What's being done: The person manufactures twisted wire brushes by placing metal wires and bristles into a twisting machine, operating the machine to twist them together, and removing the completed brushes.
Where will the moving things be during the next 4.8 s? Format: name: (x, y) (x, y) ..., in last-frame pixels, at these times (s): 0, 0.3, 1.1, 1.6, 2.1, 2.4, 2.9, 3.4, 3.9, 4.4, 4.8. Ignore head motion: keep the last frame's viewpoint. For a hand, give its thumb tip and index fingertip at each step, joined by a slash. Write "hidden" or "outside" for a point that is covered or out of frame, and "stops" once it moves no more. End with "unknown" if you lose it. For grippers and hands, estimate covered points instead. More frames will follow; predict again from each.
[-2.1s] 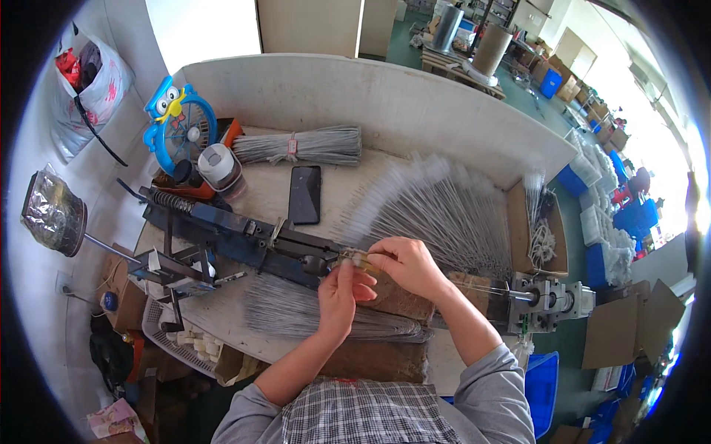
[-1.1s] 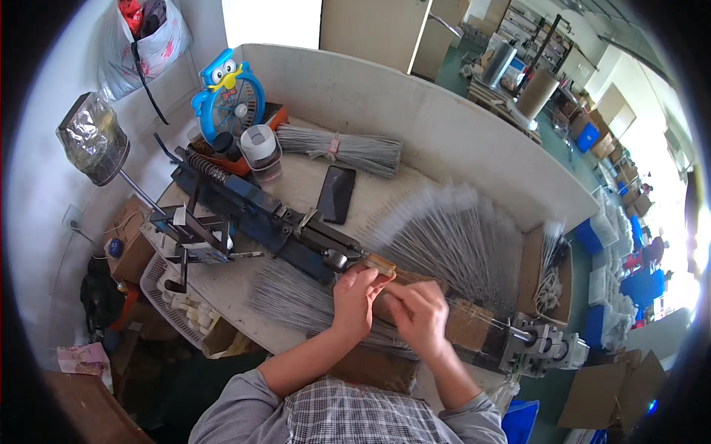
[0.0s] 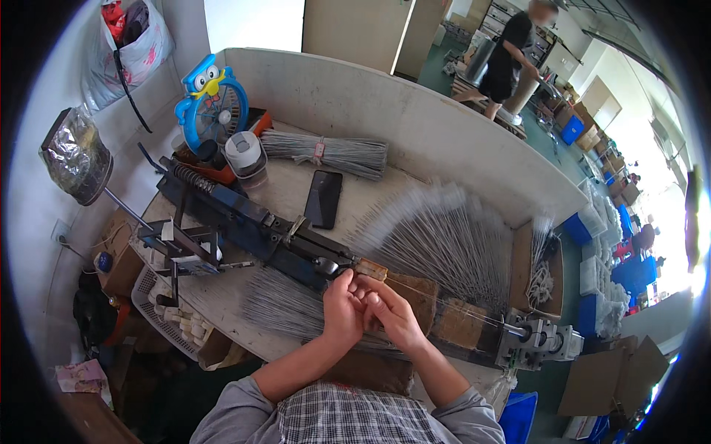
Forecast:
small wooden bristle clip: (371, 269) (367, 266) (369, 266) (366, 266) (360, 271) (360, 272) (365, 284) stops
blue-wrapped clamp lever: (327, 269) (327, 269) (327, 269) (327, 269) (327, 269) (327, 269) (327, 269) (327, 269) (335, 298) (311, 271) (306, 269)
metal brush wire: (433, 297) (433, 297) (433, 297) (433, 297) (433, 297) (433, 297) (433, 297) (433, 297) (433, 297) (425, 270) hidden
metal brush wire: hidden hidden hidden hidden hidden hidden hidden hidden (405, 329) (405, 313) (411, 293)
tuft of white bristles: hidden hidden (365, 270) (372, 273) (379, 275) (383, 276) (383, 276) (383, 276) (383, 276) (374, 244) hidden
left hand: (342, 272)/(364, 275) (344, 271)/(362, 270) (361, 272)/(366, 268) (335, 267)/(361, 269) (321, 266)/(349, 265) (332, 268)/(353, 266) (227, 272)/(238, 271) unknown
right hand: (371, 293)/(361, 277) (369, 288)/(369, 263) (377, 295)/(381, 268) (359, 294)/(353, 276) (396, 302)/(394, 289) (396, 315)/(400, 303) (382, 340)/(385, 332) (407, 341)/(406, 334) (455, 342)/(457, 336) (456, 297)/(453, 292) (495, 300)/(494, 294)

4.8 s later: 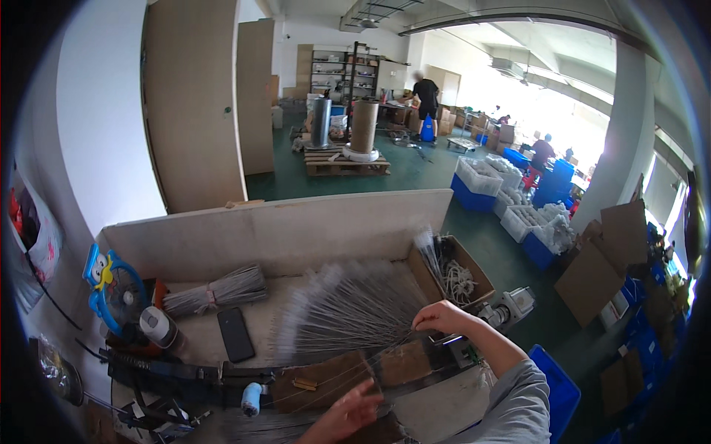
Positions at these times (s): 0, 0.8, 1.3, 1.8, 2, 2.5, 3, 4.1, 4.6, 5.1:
small wooden bristle clip: (304, 384) (304, 384) (304, 384) (304, 384) (304, 384) (308, 404) (323, 362) (301, 373) (294, 372) (294, 371)
blue-wrapped clamp lever: (251, 398) (251, 398) (276, 400) (281, 394) (275, 396) (254, 396) stops
tuft of white bristles: hidden hidden hidden hidden hidden (200, 419) (300, 387) (285, 374) stops
left hand: (358, 391)/(373, 385) (337, 382)/(344, 389) (269, 394)/(287, 399) (299, 397)/(294, 393) (300, 403)/(291, 405) (201, 420)/(211, 421) (307, 393)/(315, 394) (293, 375)/(307, 378) (289, 378)/(295, 375) (294, 379)/(293, 374)
right hand: (420, 329)/(415, 326) (366, 376)/(360, 372) (288, 377)/(286, 371) (322, 400)/(315, 391) (311, 390)/(311, 380) (322, 401)/(314, 393) (337, 368)/(330, 358) (306, 371)/(305, 367) (303, 378)/(295, 362) (317, 387)/(309, 377)

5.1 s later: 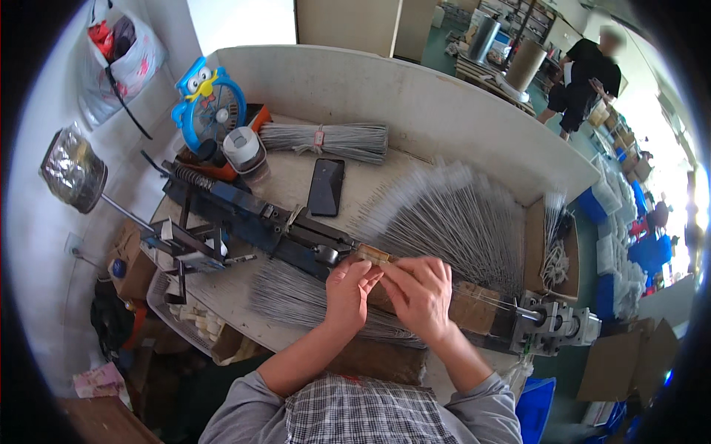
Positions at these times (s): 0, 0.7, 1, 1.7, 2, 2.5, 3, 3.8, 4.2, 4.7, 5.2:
small wooden bristle clip: (373, 254) (375, 255) (375, 256) (372, 272) stops
blue-wrapped clamp lever: (328, 256) (328, 256) (328, 256) (328, 256) (328, 256) (328, 256) (359, 288) (302, 259) (302, 259) (302, 259) (347, 284)
metal brush wire: hidden hidden hidden hidden hidden (375, 319) (425, 318) (437, 285) (423, 291) (450, 288) (436, 283)
tuft of white bristles: (364, 255) (366, 258) (371, 258) (384, 258) (384, 258) (384, 258) (384, 258) hidden hidden hidden hidden
left hand: (367, 262)/(369, 257) (369, 262)/(374, 252) (370, 262)/(373, 256) (355, 282)/(361, 270) (222, 281)/(228, 277) (181, 283)/(191, 284) (347, 285)/(350, 278) (430, 300)/(445, 304) (438, 287)/(439, 298) (335, 288)/(342, 292) (354, 270)/(360, 289)
right hand: (387, 284)/(387, 269) (382, 280)/(385, 254) (399, 280)/(401, 258) (412, 326)/(413, 318) (410, 333)/(412, 327) (436, 328)/(433, 321) (491, 328)/(487, 320) (514, 293)/(512, 289) (501, 316)/(503, 301) (371, 266)/(373, 258) (362, 255)/(366, 253)

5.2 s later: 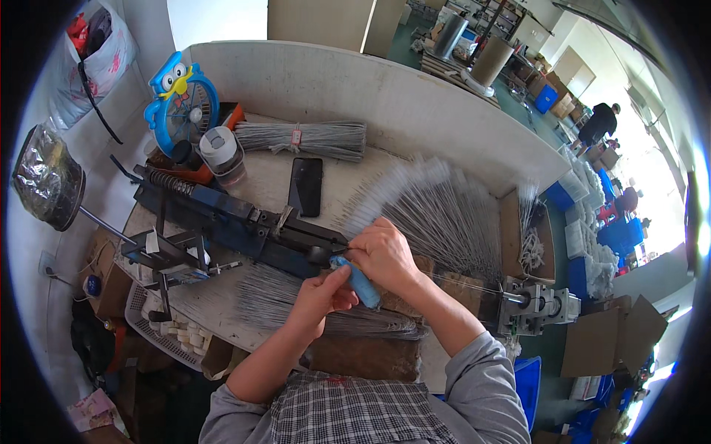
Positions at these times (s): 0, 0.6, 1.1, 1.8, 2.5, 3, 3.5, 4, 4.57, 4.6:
small wooden bristle clip: (362, 269) (362, 269) (367, 286) (403, 254) (370, 243) (366, 253) stops
blue-wrapped clamp lever: (358, 283) (364, 281) (346, 266) stops
tuft of white bristles: hidden hidden hidden (378, 274) (371, 249) (362, 253) (365, 252) hidden hidden hidden
left hand: (348, 269)/(354, 287) (344, 278)/(345, 274) (260, 269)/(261, 270) (368, 282)/(375, 288) (355, 254)/(361, 258) (337, 247)/(362, 255) (354, 257)/(358, 251) (350, 256)/(363, 255) stops
right hand: (353, 253)/(356, 250) (382, 289)/(380, 276) (367, 292)/(373, 282) (412, 263)/(415, 253) (383, 247)/(388, 240) (372, 260)/(377, 246) (374, 266)/(374, 249) (363, 287)/(356, 269) (367, 276)/(368, 249) (367, 276)/(368, 248)

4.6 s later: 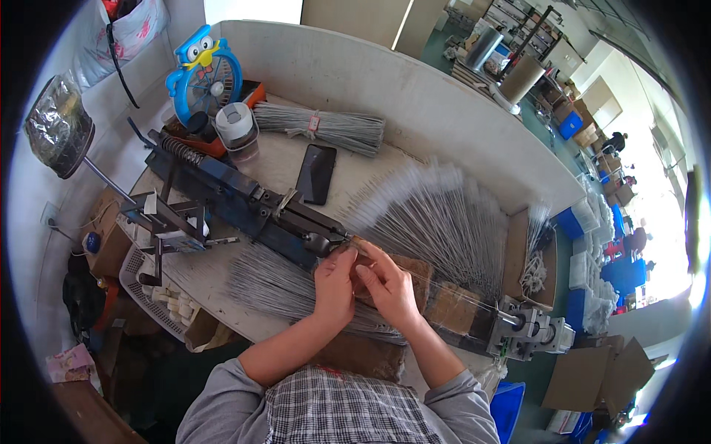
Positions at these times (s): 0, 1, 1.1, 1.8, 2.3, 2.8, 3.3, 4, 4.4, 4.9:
small wooden bristle clip: (361, 246) (359, 264) stops
blue-wrapped clamp lever: (318, 245) (318, 245) (318, 245) (318, 245) (345, 274) (313, 254) (313, 254) (313, 254) (314, 258) (337, 271)
metal brush wire: (428, 280) (428, 280) (428, 280) (428, 280) (428, 280) (413, 238) hidden hidden hidden hidden
metal brush wire: hidden hidden hidden (352, 315) (407, 310) (398, 289) (434, 283) (415, 288) (425, 281) (429, 280)
tuft of white bristles: hidden (380, 250) (380, 250) (380, 250) (380, 250) (361, 215) hidden hidden hidden hidden
left hand: (350, 250)/(362, 248) (335, 272)/(334, 260) (293, 269)/(295, 256) (156, 263)/(163, 266) (347, 274)/(348, 270) (332, 284)/(346, 295) (443, 278)/(450, 297) (408, 278)/(423, 285) (295, 253)/(312, 260) (339, 272)/(333, 277)
right hand: (361, 272)/(366, 244) (410, 306)/(412, 298) (412, 316)/(414, 309) (407, 325)/(412, 321) (470, 324)/(468, 315) (472, 273)/(471, 268) (498, 310)/(496, 305) (437, 300)/(438, 289) (348, 249)/(352, 241) (359, 253)/(361, 243)

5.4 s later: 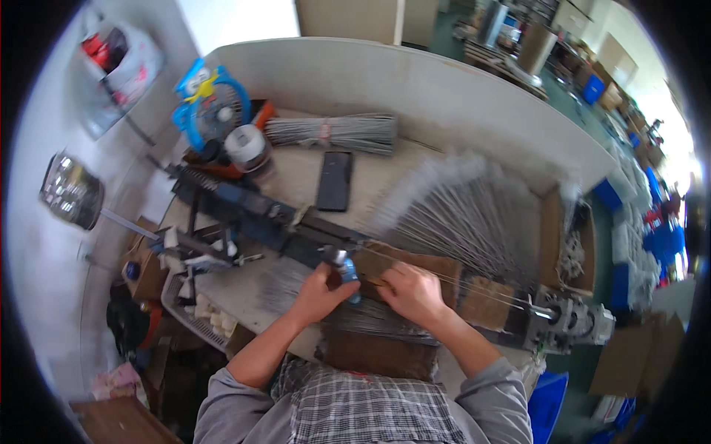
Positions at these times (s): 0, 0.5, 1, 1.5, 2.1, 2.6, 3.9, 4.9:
small wooden bristle clip: (377, 283) (374, 293) (425, 266) (406, 251) (379, 253) stops
blue-wrapped clamp lever: (349, 277) (335, 265) stops
tuft of white bristles: hidden (247, 260) (405, 268) (379, 249) (376, 254) stops
left hand: (348, 280)/(337, 274) (245, 263)/(252, 265) (400, 278)/(406, 278) (379, 257)/(383, 259) (363, 251)/(387, 261) (375, 259)/(381, 254) (378, 259)/(384, 254) (385, 260)/(385, 250)
right hand: (382, 285)/(391, 279) (388, 295)/(391, 283) (436, 275)/(437, 261) (417, 261)/(418, 251) (394, 262)/(399, 248) (391, 270)/(389, 250) (385, 280)/(391, 250) (391, 280)/(399, 252)

